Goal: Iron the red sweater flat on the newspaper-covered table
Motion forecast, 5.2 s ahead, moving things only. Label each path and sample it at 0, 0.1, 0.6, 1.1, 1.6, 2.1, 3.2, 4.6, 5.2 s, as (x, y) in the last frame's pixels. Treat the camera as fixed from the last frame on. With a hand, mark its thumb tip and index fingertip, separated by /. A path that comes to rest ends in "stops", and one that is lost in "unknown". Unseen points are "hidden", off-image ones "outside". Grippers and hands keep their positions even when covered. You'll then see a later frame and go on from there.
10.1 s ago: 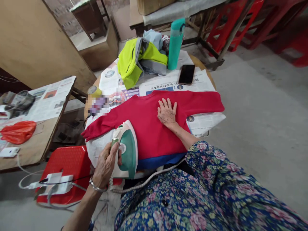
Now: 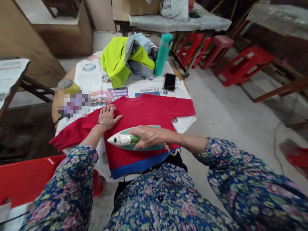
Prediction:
white and green clothes iron: (139, 146) (134, 149) (182, 138) (154, 107) (142, 103) hidden (176, 115) (167, 112) (167, 111)
left hand: (120, 115)/(116, 110) (120, 114)/(116, 110) (118, 115)/(117, 109) (142, 142)/(141, 128) (144, 145)/(145, 130) unknown

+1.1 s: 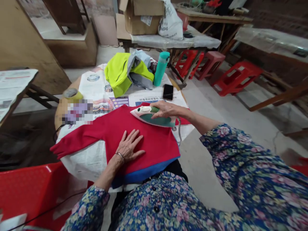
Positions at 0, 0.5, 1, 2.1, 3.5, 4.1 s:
white and green clothes iron: (154, 116) (142, 111) hidden (175, 124) (166, 120) (166, 120)
right hand: (150, 119)/(150, 115) (143, 110)/(141, 108) unknown

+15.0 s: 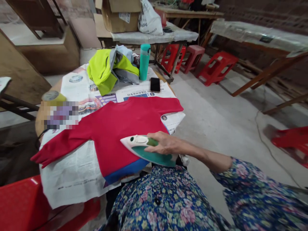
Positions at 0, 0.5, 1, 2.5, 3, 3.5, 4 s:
white and green clothes iron: (149, 150) (166, 123) (164, 129) (169, 110) (179, 111) (162, 122) (163, 124)
right hand: (145, 151)/(147, 146) (160, 115)/(165, 116) (157, 122)/(163, 122) (163, 98)/(167, 101) (170, 102)/(176, 105) (155, 115)/(160, 116) (156, 115)/(162, 116)

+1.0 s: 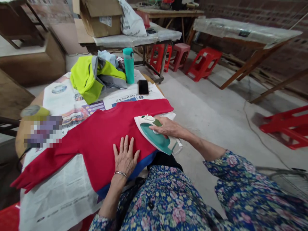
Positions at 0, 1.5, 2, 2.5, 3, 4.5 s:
white and green clothes iron: (154, 133) (159, 112) (167, 113) (153, 126) (154, 127) (104, 148)
left hand: (135, 149)/(132, 138) (137, 149)/(133, 137) (137, 147)/(133, 136) (137, 147)/(133, 136) (138, 147)/(134, 136) (115, 167)/(114, 167)
right hand: (147, 127)/(153, 126) (151, 102)/(155, 104) (158, 105)/(164, 107) (145, 119)/(150, 120) (146, 119)/(152, 120) (90, 149)/(97, 145)

